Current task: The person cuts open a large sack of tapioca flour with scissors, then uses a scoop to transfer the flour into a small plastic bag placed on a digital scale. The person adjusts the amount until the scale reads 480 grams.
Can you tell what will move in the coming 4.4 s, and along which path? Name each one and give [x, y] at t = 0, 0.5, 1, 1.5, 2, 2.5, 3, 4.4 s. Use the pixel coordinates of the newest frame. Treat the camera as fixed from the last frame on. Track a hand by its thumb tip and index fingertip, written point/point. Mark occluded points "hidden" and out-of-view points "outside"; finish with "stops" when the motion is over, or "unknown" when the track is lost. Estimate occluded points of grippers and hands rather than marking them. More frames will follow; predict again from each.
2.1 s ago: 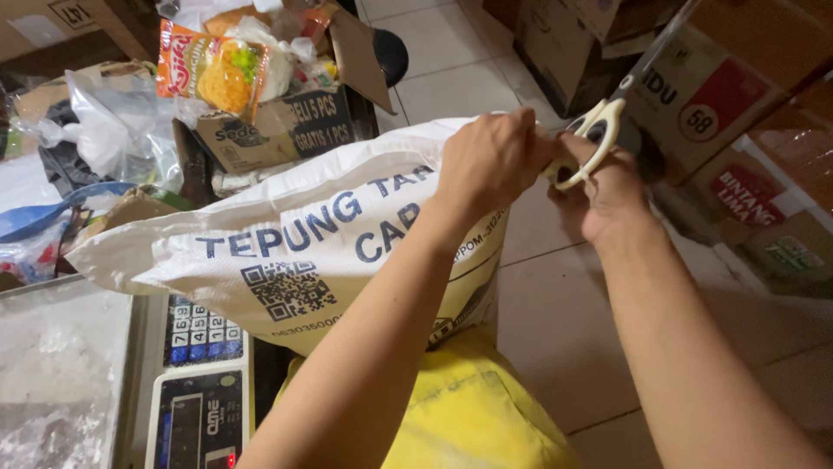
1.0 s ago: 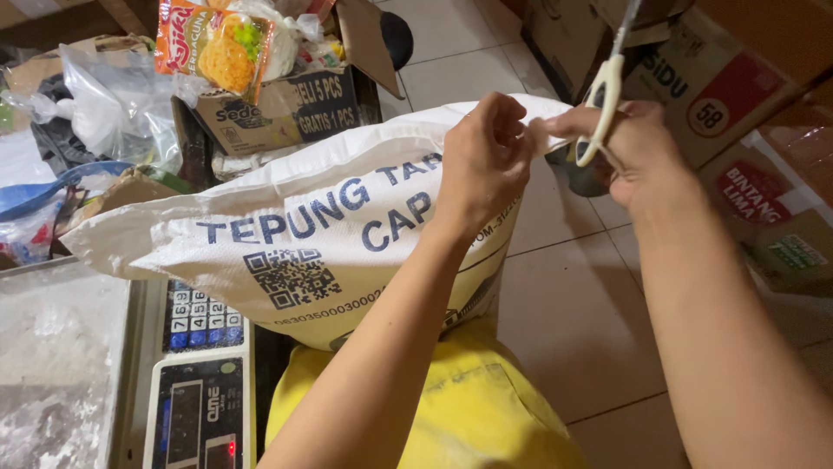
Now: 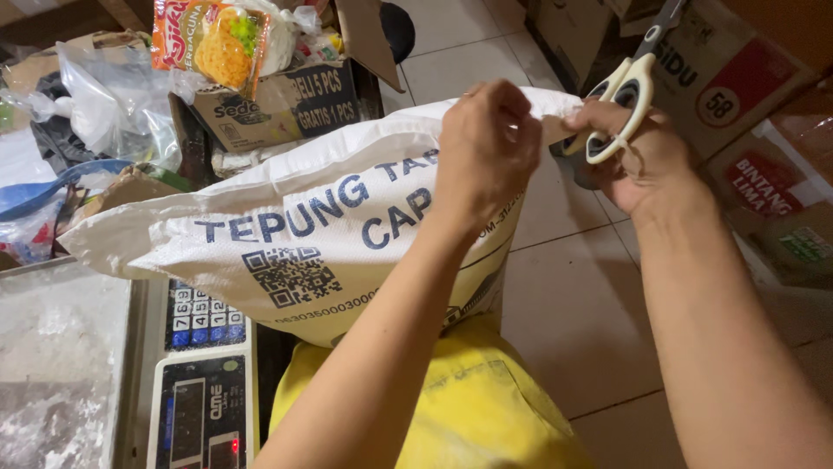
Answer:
cream-handled scissors: [638, 72] [625, 75] [613, 78] [628, 75] [630, 73] [621, 75] [630, 75] [611, 78]
left hand: [529, 123]/[517, 119] [547, 115]/[522, 128] [553, 129]/[521, 138] [527, 127]/[518, 131] [506, 122]/[497, 134] [541, 123]/[520, 121] [512, 129]/[509, 125] [539, 134]/[518, 130]
right hand: [576, 120]/[586, 105] [578, 118]/[578, 113] [563, 130]/[570, 119] [563, 132]/[580, 112] [563, 130]/[577, 112] [565, 125]/[573, 112] [566, 130]/[580, 110] [555, 125]/[559, 117]

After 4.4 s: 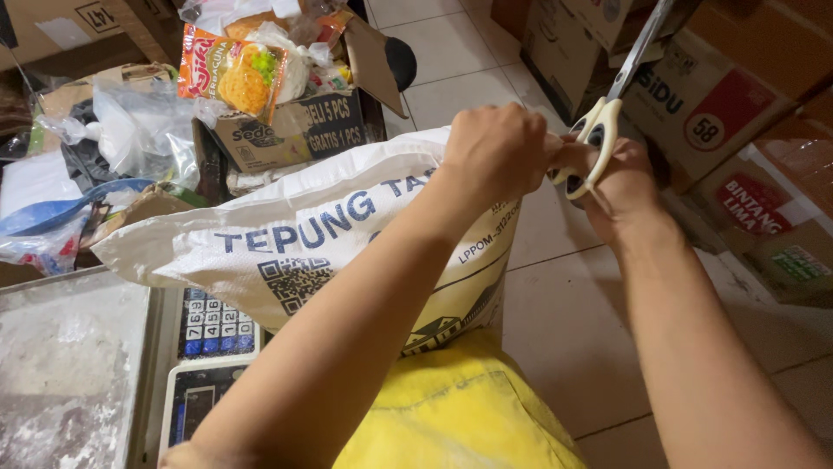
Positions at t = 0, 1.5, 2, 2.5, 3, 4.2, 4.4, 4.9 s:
white tapioca flour sack: [364, 234] [369, 238] [371, 251] [371, 251] [359, 239] [349, 274] [355, 248] [351, 260]
cream-handled scissors: [608, 107] [611, 114] [609, 152] [621, 173] [576, 179] [625, 179] [597, 205] [613, 231]
white stitching string: hidden hidden [589, 200] [553, 195] [526, 190] [533, 225] [510, 189] [511, 218]
left hand: [543, 156]/[523, 152] [550, 135]/[539, 153] [687, 295]/[690, 265] [536, 228]/[539, 240] [507, 153]/[520, 164] [500, 276]/[498, 296] [479, 159]/[507, 184] [502, 167]/[510, 196]
right hand: [557, 148]/[561, 141] [563, 148]/[565, 143] [586, 162]/[568, 168] [554, 196]/[553, 180] [531, 213]/[527, 210] [549, 191]/[538, 194] [528, 219]/[514, 220] [541, 233]/[524, 238]

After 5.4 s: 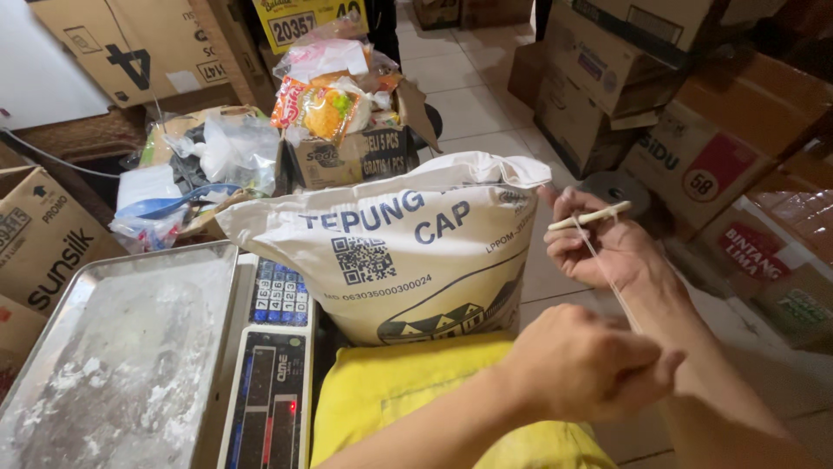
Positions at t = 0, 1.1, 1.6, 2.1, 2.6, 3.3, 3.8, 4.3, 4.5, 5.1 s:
cream-handled scissors: [601, 214] [613, 217] [593, 193] [589, 207] [581, 209] [592, 183] [602, 218] [565, 200] [567, 196] [608, 272]
white stitching string: [607, 274] [535, 221] [548, 228] [527, 212] [524, 205] [515, 258] [520, 242] [539, 227] [550, 269] [553, 296]
left hand: [677, 371]/[625, 388] [524, 182]/[533, 205] [542, 261]/[528, 289] [517, 149]/[528, 172] [540, 208]/[543, 233] [477, 221]/[491, 251] [499, 163]/[495, 192] [571, 258]/[554, 285] [587, 338]/[560, 350] [483, 147]/[513, 169]
right hand: [568, 191]/[544, 191] [552, 219]/[541, 223] [542, 187]/[538, 185] [524, 221]/[523, 224] [529, 213]/[524, 225] [528, 204]/[519, 205] [539, 238]/[518, 241] [539, 187]/[517, 194] [523, 190]/[513, 195] [570, 325]/[557, 336]

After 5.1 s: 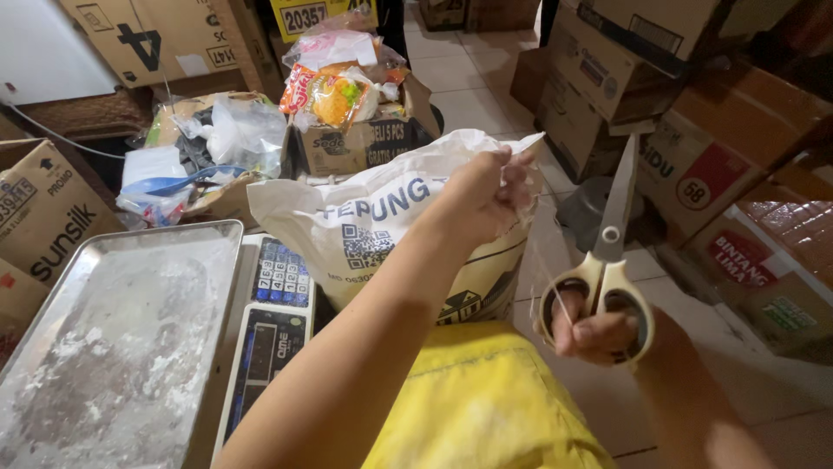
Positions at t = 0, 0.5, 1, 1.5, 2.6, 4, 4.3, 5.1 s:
white tapioca flour sack: [410, 231] [410, 235] [410, 235] [410, 235] [410, 235] [367, 214] [339, 211] [333, 213]
cream-handled scissors: [605, 258] [620, 180] [664, 198] [616, 201] [468, 98] [270, 131] [260, 130] [234, 125]
white stitching string: [552, 280] [554, 240] [569, 332] [631, 346] hidden hidden hidden hidden
left hand: [491, 137]/[518, 159] [561, 290]/[552, 302] [600, 285]/[604, 258] [637, 371]/[617, 346] [407, 182]/[427, 195] [245, 155]/[266, 161] [233, 155]/[251, 158] [227, 161]/[238, 159]
right hand: [567, 307]/[554, 318] [572, 156]/[552, 164] [606, 231]/[590, 240] [591, 253]/[607, 256] [460, 151]/[458, 155] [272, 141]/[279, 153] [282, 68]/[306, 82] [252, 126]/[254, 120]

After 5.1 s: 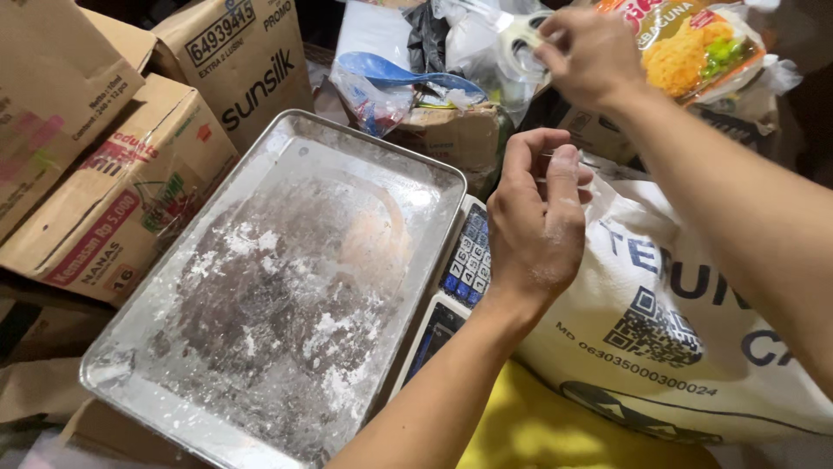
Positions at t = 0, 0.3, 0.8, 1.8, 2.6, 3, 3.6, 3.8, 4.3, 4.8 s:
white tapioca flour sack: [677, 313] [684, 326] [743, 331] [704, 328] [731, 324] [768, 346] [719, 344] [743, 337] [736, 326] [740, 320]
cream-handled scissors: [514, 31] [494, 74] [512, 94] stops
left hand: [568, 147]/[567, 137] [587, 165]/[583, 142] [664, 247]/[677, 212] [652, 238]/[647, 227] [650, 106]/[635, 96] [648, 105]/[643, 82] outside outside outside outside
right hand: [543, 47]/[550, 38] [520, 81]/[517, 70] [756, 283]/[749, 258] [747, 292]/[759, 292] outside outside outside outside outside outside

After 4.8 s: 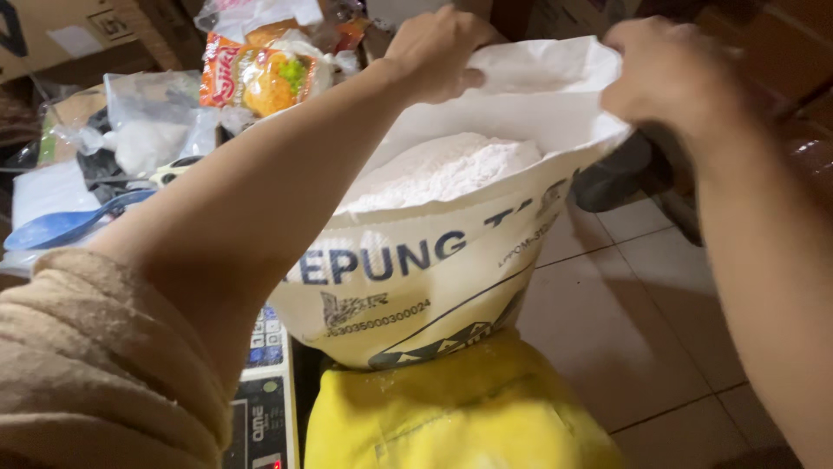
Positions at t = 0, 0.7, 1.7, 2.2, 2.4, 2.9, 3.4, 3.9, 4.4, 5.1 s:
white tapioca flour sack: [429, 219] [422, 238] [412, 232] [401, 238] [400, 233] [401, 242] [397, 228] [420, 220] stops
left hand: [480, 86]/[498, 50] [505, 91]/[477, 97] [297, 214]/[286, 196] [225, 260]/[236, 263] [203, 252]/[230, 241] [234, 219]/[173, 246] [252, 206]/[237, 192] [235, 151]/[260, 173] [237, 179]/[218, 208] [217, 230]/[247, 224]
right hand: [614, 100]/[614, 34] [594, 132]/[565, 137] [535, 145]/[504, 186] [534, 184]/[510, 187] [533, 217]/[502, 205] [584, 206]/[551, 187] [459, 158]/[467, 82] [495, 78]/[488, 94] [518, 87]/[537, 99] [592, 127]/[575, 125]

